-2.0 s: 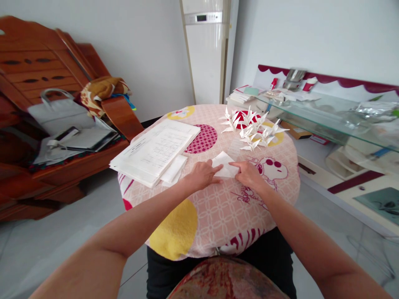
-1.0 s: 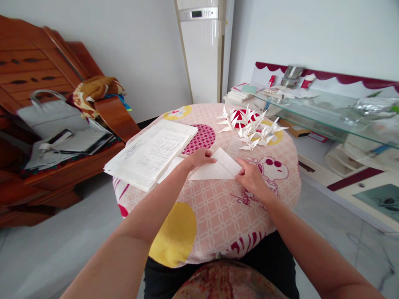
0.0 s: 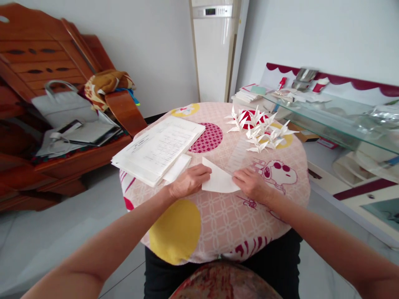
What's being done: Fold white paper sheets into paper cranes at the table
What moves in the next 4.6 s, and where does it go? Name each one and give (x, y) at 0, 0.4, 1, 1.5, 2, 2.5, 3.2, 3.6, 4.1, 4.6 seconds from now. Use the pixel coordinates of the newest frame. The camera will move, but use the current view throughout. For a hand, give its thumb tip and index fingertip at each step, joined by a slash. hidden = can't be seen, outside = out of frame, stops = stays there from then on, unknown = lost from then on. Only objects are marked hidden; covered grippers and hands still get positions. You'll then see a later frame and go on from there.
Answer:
white paper sheet: (218, 179) (218, 181) (216, 175) (216, 174) (216, 175) (216, 174) (216, 174) (215, 174) (215, 171) (211, 169)
left hand: (204, 177)/(209, 181) (208, 192)/(217, 186) (212, 184)/(211, 188) (208, 178)/(201, 182) (208, 178)/(200, 182) (208, 178)/(200, 182) (208, 178)/(200, 182) (208, 179)/(205, 176) (214, 184)/(226, 183) (212, 185)/(226, 183)
right hand: (237, 179)/(233, 182) (238, 186)/(232, 188) (235, 184)/(237, 189) (233, 181)/(241, 186) (233, 180)/(240, 185) (235, 181)/(240, 185) (235, 180)/(239, 185) (235, 180)/(239, 185) (235, 178)/(234, 173) (228, 181)/(224, 181)

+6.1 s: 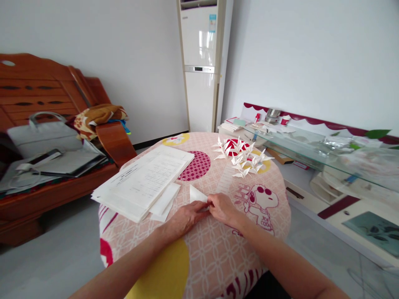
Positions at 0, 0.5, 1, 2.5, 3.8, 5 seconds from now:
left hand: (205, 217)/(214, 215) (200, 218)/(212, 214) (186, 223)/(201, 216) (201, 213)/(208, 214) (198, 211)/(207, 210) (198, 211)/(206, 210)

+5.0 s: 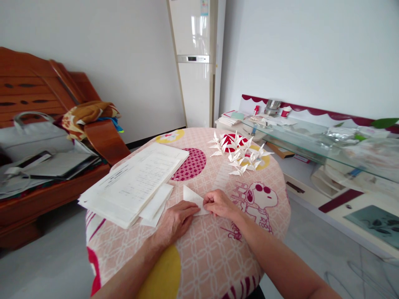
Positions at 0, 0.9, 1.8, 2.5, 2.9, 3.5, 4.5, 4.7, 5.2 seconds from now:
white paper sheet: (193, 198) (195, 199) (197, 205) (200, 204) (201, 197) (201, 209) (211, 221) (211, 221) (195, 194)
left hand: (192, 213)/(201, 212) (193, 212)/(201, 211) (187, 198)/(193, 196) (191, 190)/(197, 190) (185, 187)/(193, 189) (198, 197)/(195, 199) (211, 202)/(208, 204) (212, 202)/(208, 204) (188, 179)/(184, 182)
right hand: (208, 208)/(205, 209) (207, 206)/(206, 207) (212, 208)/(208, 201) (217, 200)/(219, 201) (218, 189)/(224, 191) (215, 195)/(210, 202) (212, 202)/(214, 204) (211, 202)/(214, 204) (217, 186)/(216, 193)

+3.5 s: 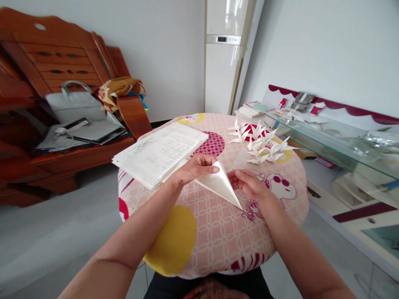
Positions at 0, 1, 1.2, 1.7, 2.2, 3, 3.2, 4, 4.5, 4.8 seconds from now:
white paper sheet: (219, 184) (228, 197) (227, 197) (216, 170) (227, 166) (225, 190) (218, 192) (225, 194) (220, 195) (218, 193)
left hand: (220, 171)/(216, 174) (231, 180)/(226, 182) (232, 179)/(226, 181) (211, 154)/(205, 157) (228, 181)/(230, 183) (224, 164)/(226, 165) (223, 165)/(221, 171) (226, 172)/(223, 171) stops
right hand: (235, 174)/(227, 181) (230, 181)/(231, 183) (229, 181)/(231, 183) (238, 166)/(234, 174) (236, 164)/(230, 168) (225, 182)/(223, 183) (222, 182)/(220, 185) (230, 172)/(228, 175) (228, 175)/(236, 182) (230, 174)/(240, 182)

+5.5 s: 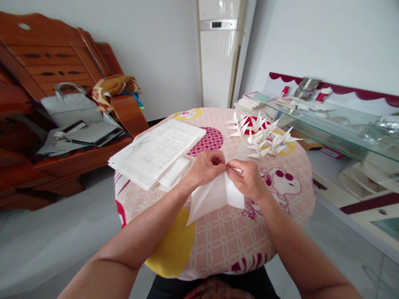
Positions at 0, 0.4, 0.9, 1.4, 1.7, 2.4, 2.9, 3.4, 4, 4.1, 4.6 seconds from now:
white paper sheet: (216, 193) (217, 193) (218, 193) (212, 186) (213, 189) (213, 188) (212, 188) (211, 188) (209, 188) stops
left hand: (221, 168)/(220, 170) (223, 168)/(223, 169) (225, 167)/(224, 168) (216, 171)/(216, 166) (212, 177)/(217, 171) (213, 186)/(217, 175) stops
right hand: (228, 169)/(228, 177) (228, 169)/(231, 178) (229, 169)/(230, 177) (224, 166)/(225, 170) (224, 169)/(228, 176) (229, 168)/(231, 172) (229, 168)/(231, 172) (231, 171)/(233, 176) (232, 174)/(234, 179) (232, 174)/(234, 179) (233, 176)/(235, 182)

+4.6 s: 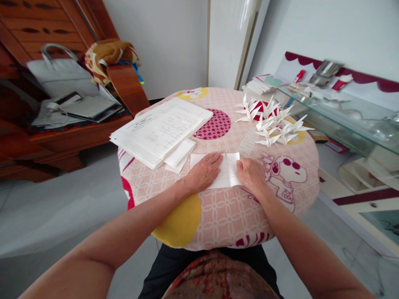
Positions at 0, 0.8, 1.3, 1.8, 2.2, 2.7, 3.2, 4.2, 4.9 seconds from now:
white paper sheet: (212, 171) (210, 170) (210, 170) (210, 171) (210, 171) (210, 171) (210, 170) (211, 171) (202, 180)
narrow white paper strip: (233, 169) (234, 170) (235, 169) (235, 169) (236, 170) (238, 170) (239, 169) (218, 127) (180, 131)
left hand: (219, 170)/(223, 159) (219, 170)/(224, 159) (219, 170)/(224, 159) (219, 170)/(223, 159) (219, 170)/(223, 159) (219, 170)/(223, 159) (219, 170)/(224, 158) (207, 159)/(213, 156) (189, 146)/(196, 141)
right hand: (239, 162)/(240, 167) (241, 166)/(241, 172) (241, 168)/(243, 175) (242, 170)/(243, 177) (242, 172)/(244, 178) (242, 174)/(243, 180) (241, 174)/(244, 181) (226, 126)/(225, 139) (218, 162)/(215, 155)

